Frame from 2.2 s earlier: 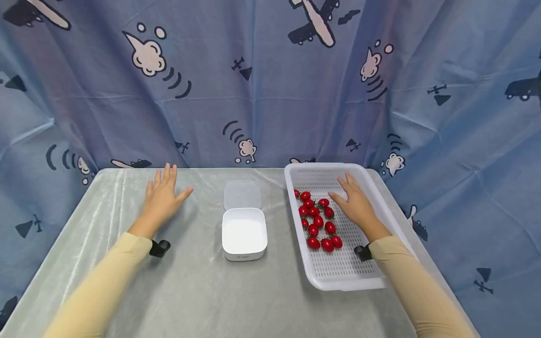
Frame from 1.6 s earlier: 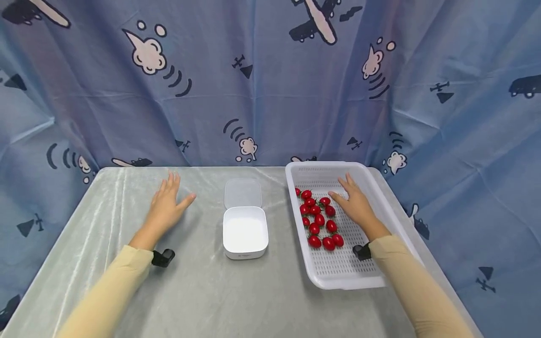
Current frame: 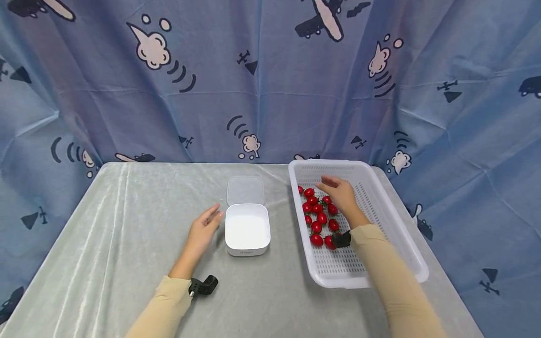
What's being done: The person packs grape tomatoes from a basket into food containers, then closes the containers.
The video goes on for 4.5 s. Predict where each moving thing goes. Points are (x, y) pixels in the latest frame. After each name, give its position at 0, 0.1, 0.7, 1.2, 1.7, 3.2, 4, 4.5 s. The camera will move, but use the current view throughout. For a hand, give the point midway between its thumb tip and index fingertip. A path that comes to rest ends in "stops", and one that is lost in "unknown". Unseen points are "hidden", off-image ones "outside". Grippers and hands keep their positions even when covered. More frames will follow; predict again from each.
red grape tomato: (301, 190) (301, 190) (301, 190) (301, 190) (301, 190) (301, 182) (303, 169) (294, 178)
right hand: (328, 179) (327, 179) (320, 179) (313, 181) (311, 182) (307, 182) (311, 168) (303, 175)

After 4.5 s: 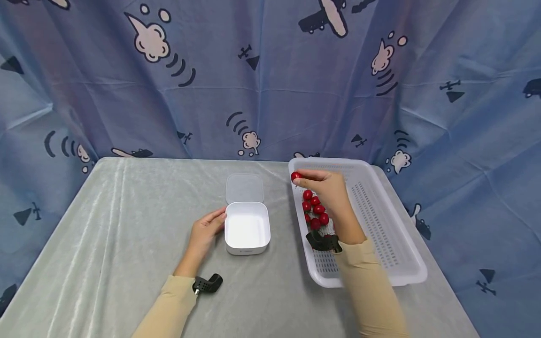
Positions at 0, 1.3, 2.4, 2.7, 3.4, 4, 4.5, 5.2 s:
red grape tomato: (296, 177) (257, 199) (238, 213) (234, 217) (233, 223) (232, 227) (231, 231) (231, 231)
right hand: (304, 174) (268, 197) (246, 212) (242, 216) (241, 223) (240, 226) (244, 208) (274, 176)

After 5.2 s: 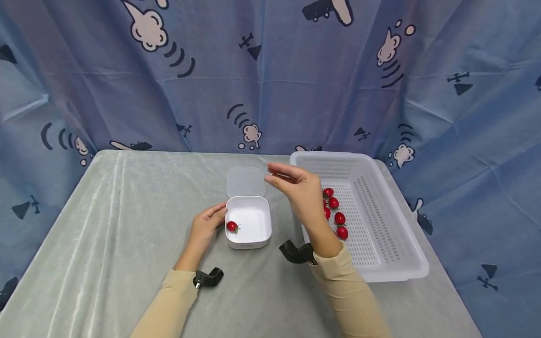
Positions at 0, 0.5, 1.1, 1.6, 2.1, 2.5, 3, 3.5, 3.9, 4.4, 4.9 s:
right hand: (276, 172) (323, 161) (349, 164) (348, 172) (341, 180) (338, 184) (335, 187) (334, 189) (333, 190) (335, 187) (338, 180)

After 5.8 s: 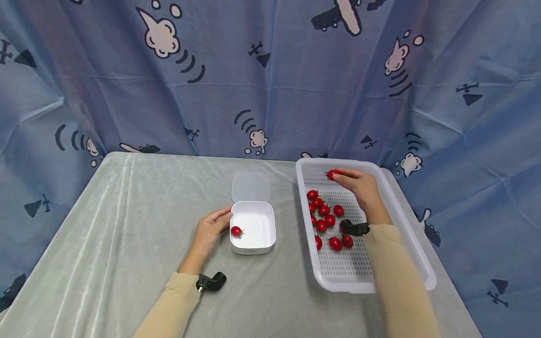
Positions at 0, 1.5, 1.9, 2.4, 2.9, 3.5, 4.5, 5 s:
red grape tomato: (333, 175) (295, 193) (285, 198) (273, 198) (256, 207) (247, 212) (240, 220) (244, 222)
right hand: (346, 172) (305, 189) (295, 195) (283, 195) (266, 205) (254, 209) (248, 219) (251, 211)

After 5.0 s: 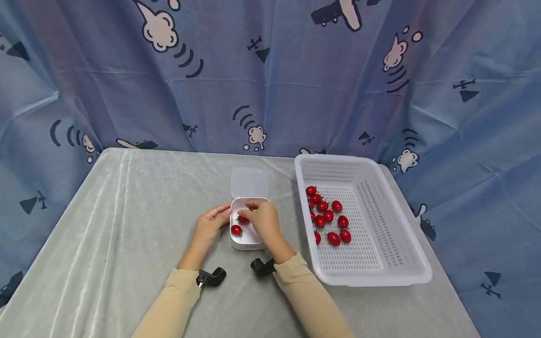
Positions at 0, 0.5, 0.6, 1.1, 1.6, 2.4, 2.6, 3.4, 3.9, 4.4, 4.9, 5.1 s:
red grape tomato: (310, 191) (310, 191) (310, 191) (310, 191) (310, 191) (310, 191) (310, 191) (310, 191) (310, 190) (310, 188) (311, 182) (315, 176)
right hand: (251, 207) (251, 197) (256, 195) (297, 178) (322, 169) (328, 173) (327, 173) (323, 179) (320, 184) (317, 186) (320, 181) (324, 175)

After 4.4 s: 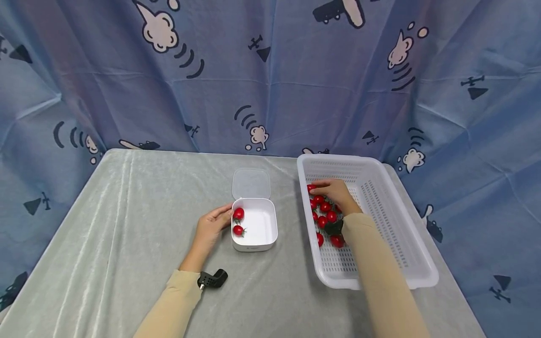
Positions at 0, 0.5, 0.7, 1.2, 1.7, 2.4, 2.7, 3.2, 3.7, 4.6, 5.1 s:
red grape tomato: (312, 189) (313, 183) (317, 176) (316, 167) (304, 172) (287, 187) (283, 190) (277, 192) (267, 194) (246, 212) (242, 217)
right hand: (320, 186) (323, 181) (326, 175) (326, 166) (315, 171) (297, 185) (294, 189) (288, 192) (277, 194) (256, 211) (251, 217)

